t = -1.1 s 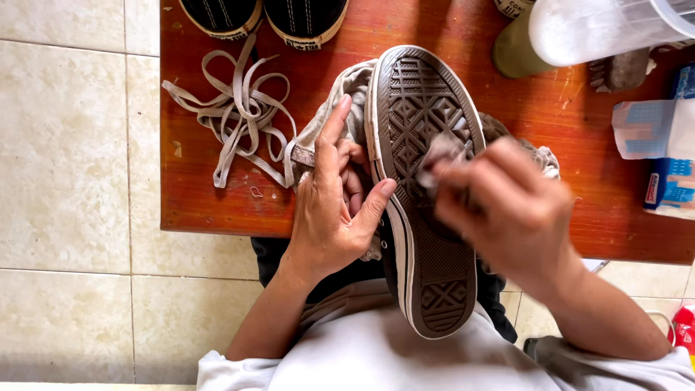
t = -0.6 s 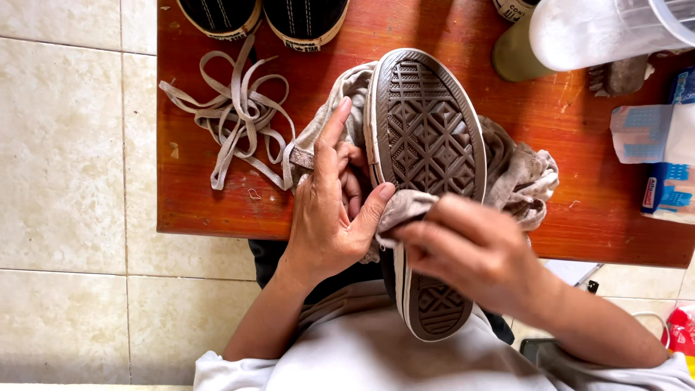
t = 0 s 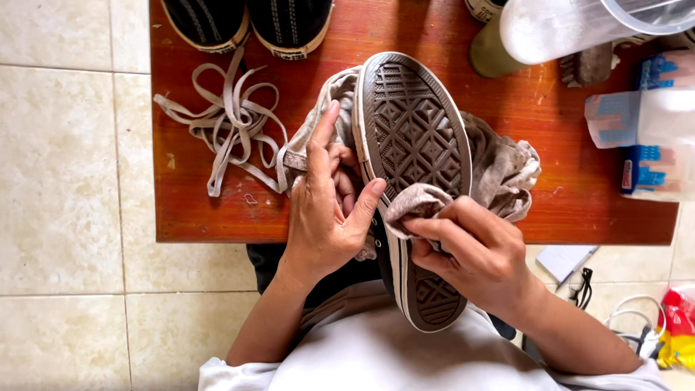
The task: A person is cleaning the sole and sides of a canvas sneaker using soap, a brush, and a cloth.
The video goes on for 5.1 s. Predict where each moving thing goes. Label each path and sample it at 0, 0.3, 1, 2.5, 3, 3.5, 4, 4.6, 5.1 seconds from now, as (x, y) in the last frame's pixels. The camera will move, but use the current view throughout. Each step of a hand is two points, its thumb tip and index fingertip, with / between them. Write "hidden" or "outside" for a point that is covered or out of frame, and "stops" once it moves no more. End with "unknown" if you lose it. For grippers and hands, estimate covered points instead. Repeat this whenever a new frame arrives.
dark canvas sneaker without laces: (415, 187) (414, 192) (414, 191) (428, 206) (442, 211) (462, 194) (506, 190) (445, 140) (451, 102)
stained beige cloth: (486, 174) (475, 170) (484, 143) (522, 180) stops
foamy soap container with clear plastic cup top: (554, 27) (554, 27) (554, 27) (554, 27) (554, 27) (554, 27) (554, 27) (554, 27) outside
left hand: (380, 184)/(332, 109) (381, 180)/(339, 107) (380, 177)/(344, 109) (419, 174)/(346, 105) (467, 161)/(386, 88) (482, 233)/(469, 162) (361, 165)/(264, 89) (330, 112)/(296, 86) (355, 72)/(314, 57)
right hand: (416, 226)/(411, 223) (472, 124)/(471, 116) (442, 166)/(444, 153) (487, 362)/(480, 232) (434, 334)/(458, 276) outside/(525, 312) outside/(589, 201) (624, 55)/outside (640, 15)/(678, 9)

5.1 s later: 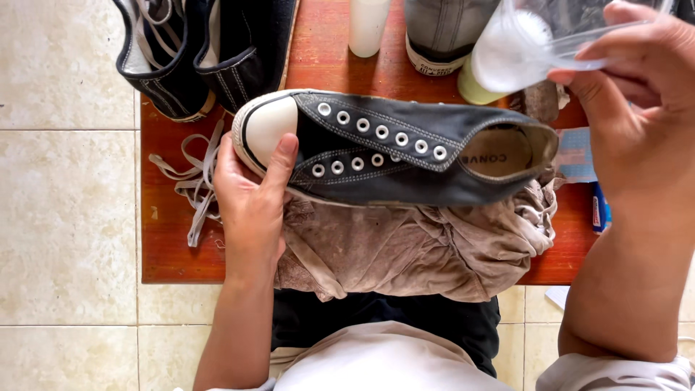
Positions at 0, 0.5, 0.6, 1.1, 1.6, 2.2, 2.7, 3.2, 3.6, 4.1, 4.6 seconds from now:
dark canvas sneaker without laces: (393, 150) (391, 123) (391, 121) (394, 133) stops
stained beige cloth: (413, 244) (413, 244) (413, 244) (413, 235) (405, 245) (405, 227) (401, 233) (405, 228) (402, 227) (395, 229) (385, 236)
foamy soap container with clear plastic cup top: (527, 43) (509, 71) (509, 71) hidden hidden hidden hidden hidden hidden hidden hidden
left hand: (290, 134)/(264, 120) (295, 109)/(272, 101) (301, 119)/(276, 101) (346, 217)/(314, 184) (326, 294)/(325, 287) (355, 288)/(349, 253) (309, 184)/(297, 187) (368, 250)/(367, 212) (360, 287)/(358, 206) (391, 287)/(374, 206) (365, 264)/(335, 193)

